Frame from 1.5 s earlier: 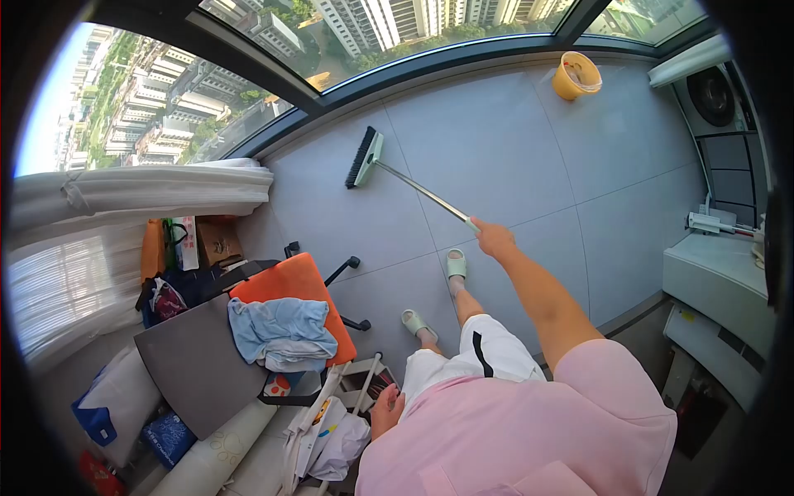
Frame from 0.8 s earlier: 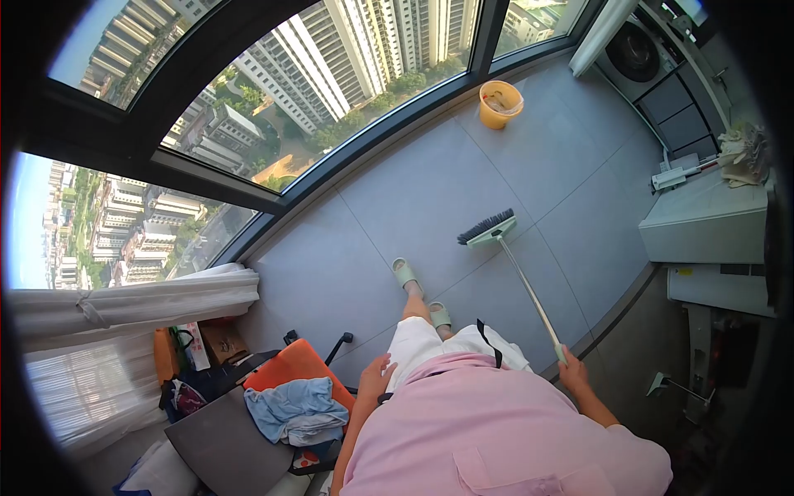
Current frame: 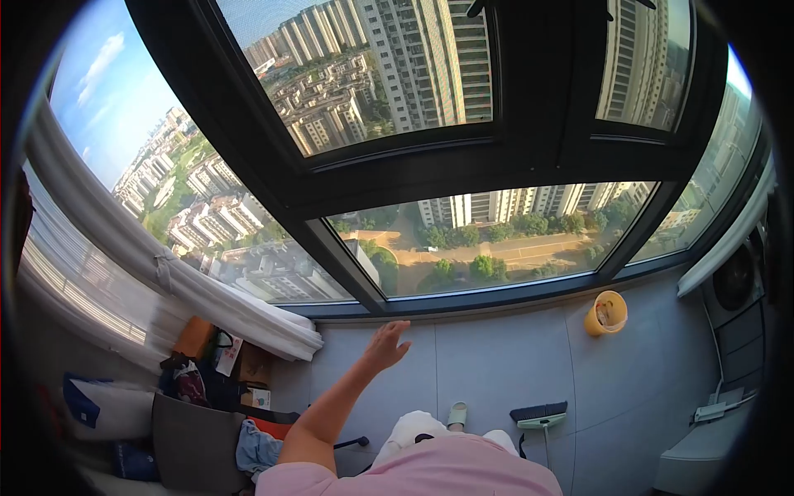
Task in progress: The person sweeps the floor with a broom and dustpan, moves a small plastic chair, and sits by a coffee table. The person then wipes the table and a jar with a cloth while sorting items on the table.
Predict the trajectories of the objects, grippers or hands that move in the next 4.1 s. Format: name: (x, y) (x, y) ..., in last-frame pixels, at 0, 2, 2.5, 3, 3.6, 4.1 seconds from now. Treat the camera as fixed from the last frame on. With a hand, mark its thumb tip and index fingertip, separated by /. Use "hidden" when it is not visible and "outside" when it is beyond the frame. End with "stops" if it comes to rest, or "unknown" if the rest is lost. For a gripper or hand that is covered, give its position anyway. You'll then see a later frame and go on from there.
mint green broom with metal handle: (546, 435) hidden hidden hidden (554, 445) (555, 450)

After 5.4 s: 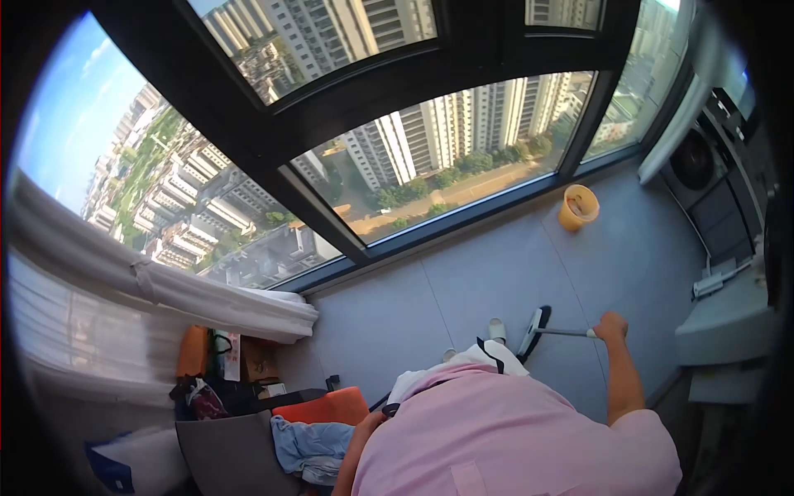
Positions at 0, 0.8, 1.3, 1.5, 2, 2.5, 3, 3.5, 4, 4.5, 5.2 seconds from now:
mint green broom with metal handle: (558, 332) (576, 333) (575, 251) (582, 249) (613, 369) (610, 307) (571, 262) (619, 354) (606, 270) (627, 273) (656, 242)
left hand: (392, 413)/(389, 412) (420, 382)/(415, 382) (485, 328)/(478, 329) (502, 321)/(495, 324) (512, 319)/(509, 319) (560, 321)/(552, 320) (537, 281)/(534, 288) (519, 172)/(515, 180) (541, 230)/(536, 239) (579, 219)/(578, 224) (653, 216)/(648, 225)
right hand: (597, 331)/(606, 330) (588, 398)/(593, 387) (586, 294)/(586, 287) (592, 288)/(591, 282) (625, 414)/(627, 407) (619, 369)/(621, 362) (597, 326)/(598, 316) (628, 393)/(632, 385) (613, 330)/(617, 324) (642, 322)/(640, 315) (665, 293)/(666, 289)

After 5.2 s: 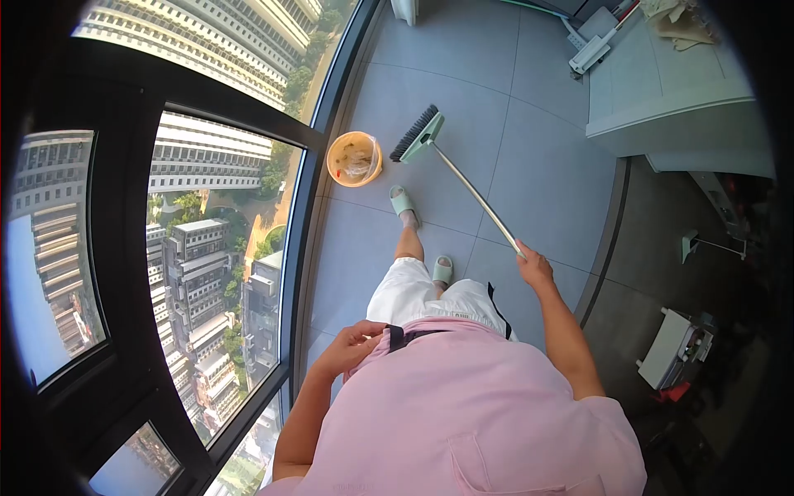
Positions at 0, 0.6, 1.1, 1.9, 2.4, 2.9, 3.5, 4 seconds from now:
mint green broom with metal handle: (464, 180) (530, 208) (418, 75) (544, 192) (546, 144) (425, 27) (568, 125) (554, 30)
left hand: (381, 336)/(389, 329) (315, 209)/(321, 210) (296, 241)/(305, 241) (355, 209)/(356, 210) (385, 184)/(386, 186) (348, 135)/(348, 140) (355, 34)/(354, 40) (359, 52)/(357, 59)
right hand: (519, 259)/(519, 241) (561, 272)/(565, 261) (447, 115)/(451, 109) (583, 249)/(583, 237) (574, 224)/(580, 212) (481, 65)/(473, 57) (576, 168)/(581, 169) (576, 79)/(577, 77)

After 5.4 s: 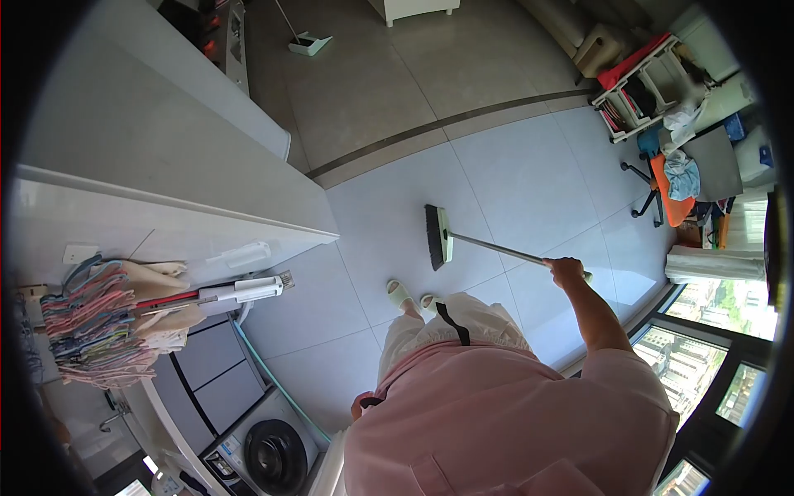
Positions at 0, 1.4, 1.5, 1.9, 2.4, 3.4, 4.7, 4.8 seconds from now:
mint green broom with metal handle: (490, 246) (502, 132) (513, 137) (568, 255) (560, 149) (574, 106) (633, 135) (628, 120)
right hand: (553, 272)/(544, 261) (524, 184)/(523, 176) (543, 196)/(542, 188) (586, 330)/(589, 322) (591, 203)/(591, 196) (608, 148)/(608, 148) (656, 171)/(658, 179) (653, 153)/(656, 160)

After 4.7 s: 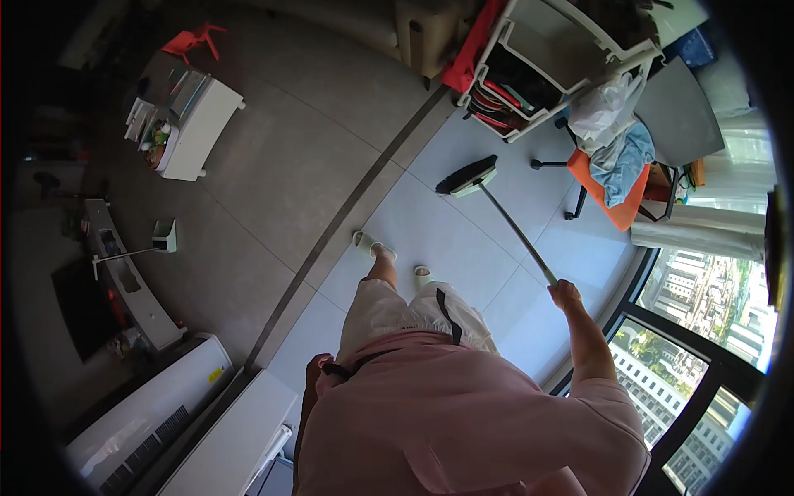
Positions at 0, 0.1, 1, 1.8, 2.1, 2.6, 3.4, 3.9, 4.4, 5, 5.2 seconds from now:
mint green broom with metal handle: (507, 221) (492, 199) (242, 201) (265, 229) (221, 289) (256, 363) (183, 287) (223, 355) (175, 280) (200, 363) (203, 370)
left hand: (333, 358)/(330, 355) (331, 359)/(328, 357) (335, 332)/(336, 333) (386, 320)/(388, 320) (338, 365)/(345, 363) (351, 370)/(357, 366) (317, 312)/(325, 308) (317, 306)/(328, 301) (302, 314)/(311, 312) (311, 342)/(318, 340) (294, 375)/(302, 372)
right hand: (549, 287)/(557, 288) (541, 260)/(550, 260) (292, 167)/(283, 162) (312, 178)/(299, 183) (245, 254)/(238, 251) (248, 307)/(244, 313) (151, 237)/(153, 245) (196, 305)/(200, 314) (155, 227)/(156, 234) (179, 313)/(180, 319) (182, 328)/(183, 331)

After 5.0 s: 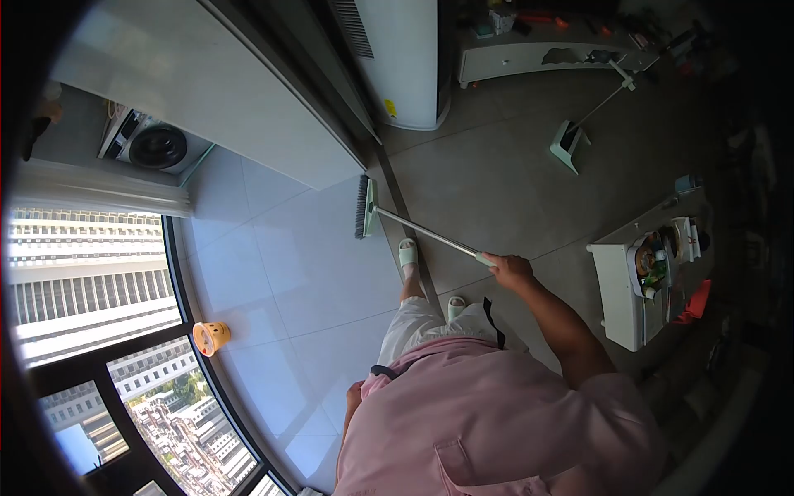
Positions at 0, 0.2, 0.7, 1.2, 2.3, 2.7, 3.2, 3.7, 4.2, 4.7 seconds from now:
mint green broom with metal handle: (414, 227) (403, 204) (464, 180) (493, 211) (578, 227) (526, 258) (562, 245) (627, 191) (592, 194) (518, 212)
mint green long-handled dustpan: (568, 141) (568, 141) (568, 141) (568, 141) (568, 141) (568, 141) (568, 141) (572, 146) (571, 149) (560, 181)
left hand: (368, 384)/(366, 382) (342, 354)/(343, 356) (313, 266)/(316, 269) (333, 292)/(332, 294) (473, 106)/(470, 109) (583, 75)/(581, 76) (623, 77)/(625, 73) (624, 87)/(625, 85) (632, 101)/(631, 98) (632, 129)/(635, 133)
right hand: (491, 269)/(486, 252) (473, 240)/(469, 225) (515, 262)/(517, 244) (522, 293)/(527, 277) (550, 272)/(553, 276) (472, 281)/(476, 293) (538, 236)/(534, 240) (615, 164)/(605, 176) (577, 168)/(569, 178) (497, 154)/(486, 170)

